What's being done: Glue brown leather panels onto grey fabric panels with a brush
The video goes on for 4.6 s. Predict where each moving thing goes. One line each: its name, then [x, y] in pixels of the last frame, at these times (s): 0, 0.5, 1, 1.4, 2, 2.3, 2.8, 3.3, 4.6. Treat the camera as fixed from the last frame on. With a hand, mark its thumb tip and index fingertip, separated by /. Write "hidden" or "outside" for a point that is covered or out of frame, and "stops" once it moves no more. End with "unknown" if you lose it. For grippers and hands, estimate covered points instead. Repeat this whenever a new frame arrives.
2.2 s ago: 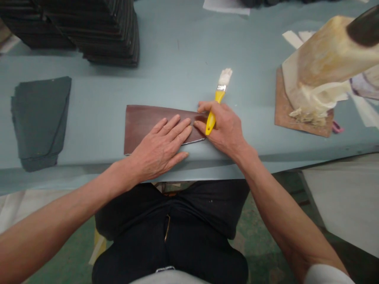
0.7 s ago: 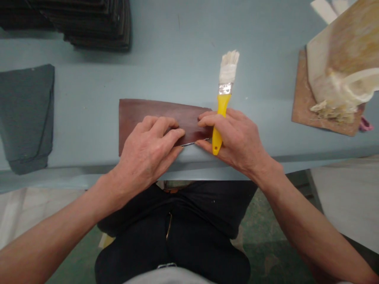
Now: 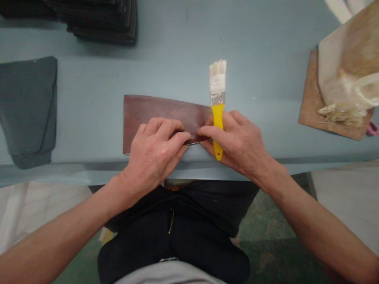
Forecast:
yellow-handled glue brush: [218, 109] [212, 119] [212, 120] [213, 120] [220, 130] [252, 124] [235, 106] [250, 116] [240, 37]
left hand: [186, 145]/[188, 138] [186, 145]/[189, 139] [185, 145]/[190, 140] [188, 145]/[195, 139] [191, 146]/[196, 140] [189, 151]/[197, 141] [189, 155]/[196, 139] [188, 157]/[194, 141] [187, 158]/[193, 141]
right hand: [202, 138]/[199, 132] [205, 137]/[202, 139] [206, 137]/[202, 139] [205, 136]/[202, 138] [211, 144]/[208, 146] [233, 142]/[226, 138] [203, 126]/[206, 115] [201, 137]/[220, 119] [194, 74]/[204, 49]

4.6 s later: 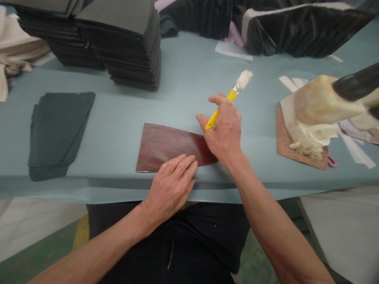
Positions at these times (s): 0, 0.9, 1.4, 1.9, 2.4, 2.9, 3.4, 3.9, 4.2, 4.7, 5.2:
yellow-handled glue brush: [231, 97] [199, 103] [205, 114] [202, 119] [200, 118] [202, 116] [196, 121] [194, 124] stops
left hand: [192, 178]/[197, 163] [193, 180]/[198, 162] [189, 176]/[196, 161] [191, 173]/[194, 154] [154, 140]/[157, 143] [172, 134]/[170, 135] [177, 149]/[171, 150] [173, 159]/[166, 162] [169, 158]/[164, 164] [172, 150]/[163, 125] [169, 181]/[158, 141]
right hand: [200, 114]/[207, 100] [175, 124]/[183, 108] [179, 133]/[188, 118] [184, 137]/[187, 125] [183, 140]/[182, 126] [185, 138]/[184, 128] [182, 140]/[182, 132] stops

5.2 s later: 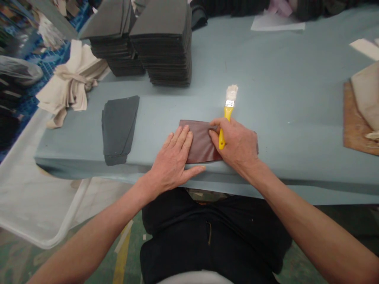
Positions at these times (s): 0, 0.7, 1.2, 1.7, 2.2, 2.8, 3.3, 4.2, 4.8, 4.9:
yellow-handled glue brush: [228, 114] [228, 112] [226, 112] [227, 112] [236, 114] [264, 107] [236, 108] [218, 112] [240, 111] [266, 102]
left hand: [205, 170]/[193, 133] [193, 185]/[185, 153] [184, 183]/[175, 157] [198, 147]/[199, 123] [206, 144]/[202, 123] [229, 149]/[224, 125] [212, 143]/[210, 121] [211, 142]/[210, 120] [216, 141]/[209, 119] [216, 140]/[208, 119]
right hand: [213, 131]/[213, 125] [213, 132]/[214, 124] [212, 132]/[212, 123] [213, 131]/[213, 123] [221, 132]/[218, 126] [248, 115]/[243, 113] [217, 116]/[213, 112] [200, 119]/[200, 115] [224, 113]/[221, 108] [246, 102]/[239, 98]

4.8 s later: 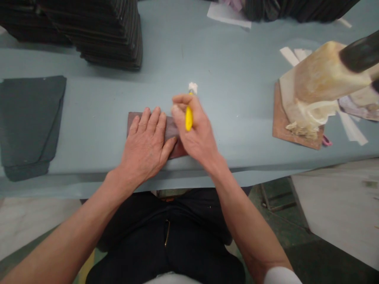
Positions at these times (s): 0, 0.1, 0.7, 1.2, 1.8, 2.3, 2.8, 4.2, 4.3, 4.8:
yellow-handled glue brush: [190, 106] [211, 98] [196, 107] [194, 111] [191, 111] [188, 109] [200, 108] [194, 112] stops
left hand: [172, 138]/[165, 114] [173, 138]/[164, 114] [177, 141]/[168, 118] [196, 148]/[189, 125] [199, 154]/[190, 128] [178, 156]/[169, 128] [184, 166]/[173, 131] [126, 172]/[100, 139] [124, 162]/[105, 130] [179, 141]/[168, 118]
right hand: [172, 108]/[172, 102] [191, 97]/[188, 92] [191, 107]/[186, 105] [185, 111]/[185, 110] [185, 114]/[185, 110] [185, 111]/[184, 110] [199, 106]/[188, 104] [187, 112]/[182, 110] stops

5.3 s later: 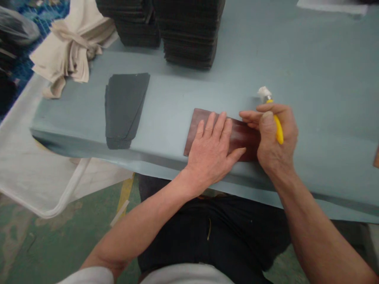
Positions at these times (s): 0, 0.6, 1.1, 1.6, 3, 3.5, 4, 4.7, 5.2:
yellow-handled glue brush: [272, 113] [251, 113] [236, 123] [241, 125] [249, 130] [248, 133] [243, 136] [267, 121] [251, 134]
brown leather panel: [227, 138] [227, 138] [227, 138] [227, 138] [223, 137] [222, 132] [220, 130] [228, 121] [220, 126]
left hand: [242, 149]/[228, 120] [213, 138]/[199, 115] [215, 138]/[219, 117] [215, 142]/[212, 115] [193, 140]/[189, 148] [189, 135]/[185, 123] [182, 119]/[187, 128] [179, 128]/[177, 120] [205, 114]/[198, 127]
right hand: [267, 111]/[255, 111] [231, 126]/[229, 122] [222, 137]/[215, 130] [224, 139]/[222, 130] [213, 162]/[227, 138] [221, 154]/[228, 142] [225, 149]/[226, 149] [240, 133]/[239, 132] [232, 144]/[230, 144]

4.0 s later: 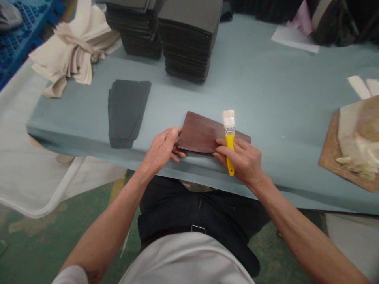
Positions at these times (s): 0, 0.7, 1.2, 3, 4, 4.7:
yellow-handled glue brush: [230, 140] [247, 130] [235, 139] [241, 140] stops
brown leather panel: [211, 135] [218, 128] [211, 132] outside outside outside
left hand: [182, 125]/[184, 132] [179, 132]/[176, 125] [200, 122]/[194, 132] [175, 8]/[187, 7] [188, 47]/[190, 11] [191, 51]/[203, 41]
right hand: [215, 151]/[216, 150] [227, 138]/[226, 137] [221, 147]/[219, 147] [228, 145]/[225, 144] [231, 141]/[228, 142] [231, 141]/[228, 142]

